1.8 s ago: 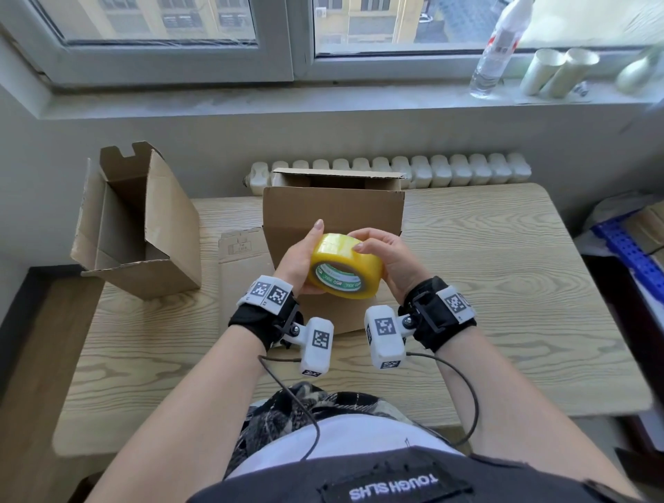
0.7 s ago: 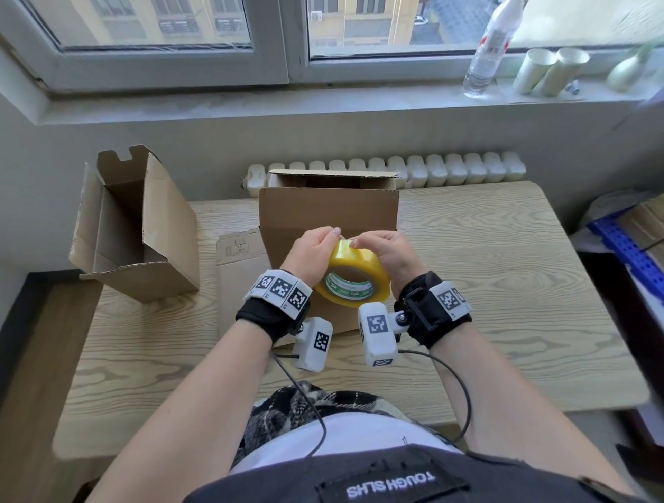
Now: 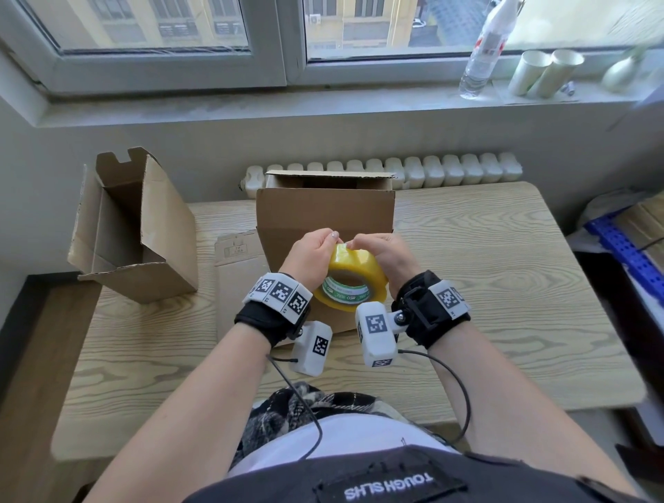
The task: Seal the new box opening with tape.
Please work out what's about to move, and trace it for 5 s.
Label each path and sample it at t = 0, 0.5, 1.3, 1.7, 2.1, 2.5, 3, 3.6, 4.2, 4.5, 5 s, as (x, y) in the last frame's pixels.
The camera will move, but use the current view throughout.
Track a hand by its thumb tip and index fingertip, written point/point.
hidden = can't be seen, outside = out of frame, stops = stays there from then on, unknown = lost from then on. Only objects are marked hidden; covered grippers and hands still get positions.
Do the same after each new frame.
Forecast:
yellow packing tape roll: (351, 277) (356, 276) (370, 272) (370, 274) (375, 275) (378, 276) (379, 268) (382, 226) (371, 135) (364, 141) (370, 156)
left hand: (333, 231)/(341, 251) (337, 229)/(345, 249) (363, 244)/(347, 252) (364, 242)/(362, 258) (356, 244)/(362, 266) (362, 244)/(362, 266) (359, 239)/(363, 258) (372, 190)/(373, 214) (357, 73)/(360, 102) (365, 79)/(356, 127) (356, 115)/(344, 143)
right hand: (349, 245)/(349, 258) (356, 242)/(355, 255) (369, 233)/(358, 245) (368, 236)/(360, 247) (374, 236)/(363, 247) (380, 234)/(370, 243) (383, 227)/(373, 237) (394, 181)/(385, 191) (373, 75)/(372, 75) (359, 75)/(359, 79) (377, 96)/(374, 97)

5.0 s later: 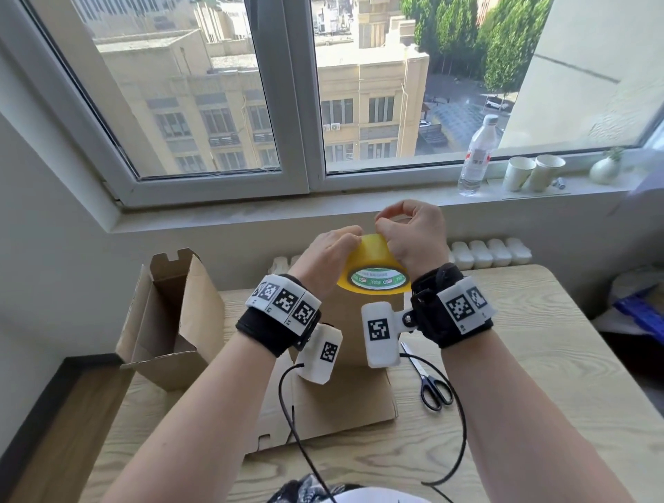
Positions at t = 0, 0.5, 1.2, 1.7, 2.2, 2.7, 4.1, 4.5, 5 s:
yellow packing tape roll: (375, 265) (379, 260) (367, 280) (365, 289) (363, 293) (362, 298) (365, 303) stops
left hand: (360, 237)/(353, 254) (366, 223)/(354, 240) (349, 219)/(350, 246) (346, 228)/(345, 253) (344, 229)/(345, 253) (347, 236)/(344, 262) (349, 240)/(346, 266) (350, 243)/(348, 269) (345, 244)/(346, 271)
right hand: (377, 220)/(374, 222) (391, 218)/(387, 216) (373, 242)/(359, 244) (368, 248)/(360, 251) (368, 256)/(359, 256) (364, 258)/(356, 259) (363, 270)/(362, 262) (361, 271)/(362, 266) (366, 271)/(360, 271)

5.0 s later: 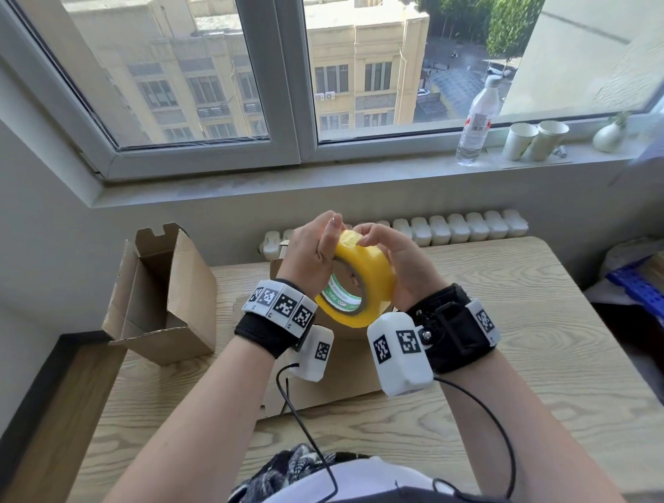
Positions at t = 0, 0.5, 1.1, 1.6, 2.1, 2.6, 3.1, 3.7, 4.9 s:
yellow packing tape roll: (355, 278) (355, 280) (354, 278) (358, 279) (378, 277) (381, 278) (387, 278) stops
left hand: (334, 213)/(337, 243) (339, 214)/(339, 243) (336, 209)/(340, 240) (344, 212)/(343, 242) (371, 234)/(349, 244) (371, 235)/(363, 241) (375, 239)/(368, 251) (369, 235)/(373, 231) (373, 230)/(368, 240)
right hand: (357, 243)/(350, 242) (355, 241)/(349, 244) (360, 234)/(350, 238) (359, 237)/(352, 244) (381, 194)/(363, 232) (383, 210)/(381, 238) (388, 211)/(387, 239) (387, 210)/(387, 239) (394, 210)/(392, 227)

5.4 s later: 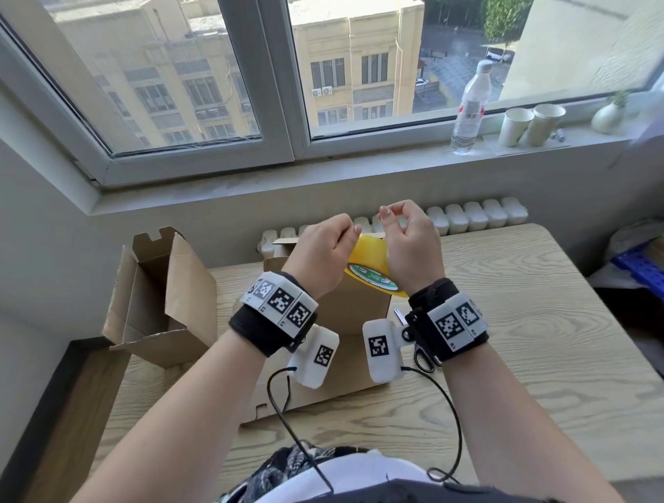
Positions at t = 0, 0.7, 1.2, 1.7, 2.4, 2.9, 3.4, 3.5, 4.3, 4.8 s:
yellow packing tape roll: (373, 265) (376, 267) (379, 292) (390, 315) (420, 330) (407, 357) (415, 346) (416, 351) (399, 353) (399, 353)
black-handled scissors: (418, 349) (418, 349) (418, 349) (418, 349) (418, 349) (418, 349) (418, 349) (418, 349) (448, 323) (457, 327)
strip of clear tape: hidden hidden (357, 251) (358, 270) (377, 292) (392, 316) (374, 296) (372, 287) (437, 272) (447, 265)
left hand: (356, 225)/(342, 248) (353, 224)/(343, 244) (347, 228)/(346, 250) (337, 232)/(336, 249) (347, 254)/(348, 274) (383, 272)/(382, 294) (349, 247)/(350, 268) (345, 235)/(348, 254) (426, 216)/(426, 239) (441, 211)/(442, 235)
right hand: (384, 205)/(381, 218) (368, 213)/(378, 227) (373, 257)/(388, 283) (400, 346)/(394, 325) (415, 363)/(425, 341) (398, 364)/(411, 372) (410, 369)/(418, 363) (420, 382)/(419, 370) (444, 345)/(441, 335) (443, 345)/(447, 350)

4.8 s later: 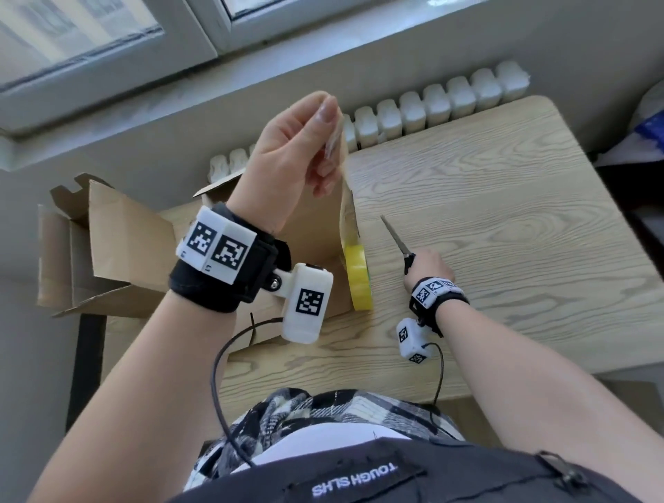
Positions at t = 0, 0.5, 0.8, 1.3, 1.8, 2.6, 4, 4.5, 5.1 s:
black-handled scissors: (406, 252) (409, 274) (400, 283) (377, 285) (393, 266) (390, 300) stops
strip of clear tape: (347, 192) (324, 213) (314, 219) (305, 235) (289, 209) (306, 223) (242, 210) (246, 193) (241, 180)
left hand: (332, 109)/(329, 149) (315, 108)/(306, 156) (299, 112)/(291, 159) (291, 125)/(286, 174) (221, 106)/(230, 158) (240, 128)/(254, 170) (115, 232)/(138, 232) (139, 223)/(154, 231) (122, 213)/(127, 206)
right hand: (410, 263)/(415, 267) (410, 277)/(422, 271) (411, 286)/(418, 263) (396, 273)/(408, 272) (387, 286)/(407, 290) (396, 273)/(394, 270) (360, 144)/(364, 147) (357, 138)/(369, 133) (350, 136)/(355, 101)

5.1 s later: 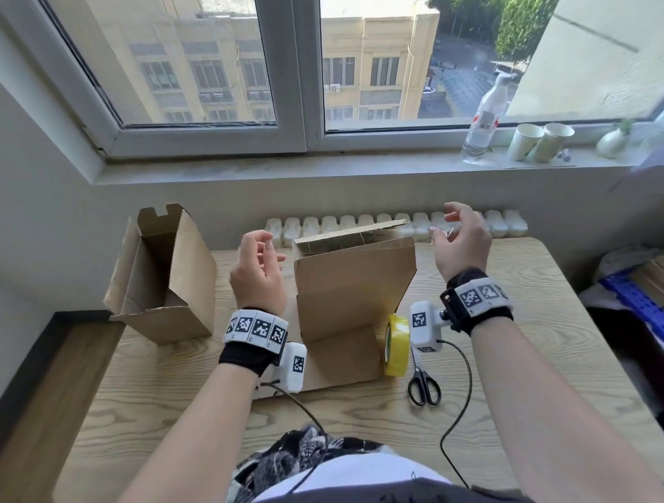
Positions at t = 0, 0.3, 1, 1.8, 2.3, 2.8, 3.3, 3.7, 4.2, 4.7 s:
strip of clear tape: (355, 240) (367, 230) (351, 241) (344, 244) (345, 245) (341, 246) (339, 248) (343, 244) (331, 246) (331, 246)
left hand: (265, 240)/(269, 236) (308, 254)/(289, 220) (322, 270)/(281, 237) (324, 273)/(281, 247) (326, 269)/(291, 244) (324, 264)/(284, 247) (299, 250)/(286, 240) (298, 241)/(281, 236) (276, 249)/(259, 247) (272, 259)/(255, 253)
right hand: (434, 230)/(444, 209) (457, 225)/(453, 201) (398, 223)/(406, 201) (402, 223)/(412, 195) (388, 235)/(405, 207) (389, 235)/(406, 205) (379, 243)/(378, 241) (391, 238)/(389, 238) (375, 224)/(383, 232) (372, 224)/(380, 232)

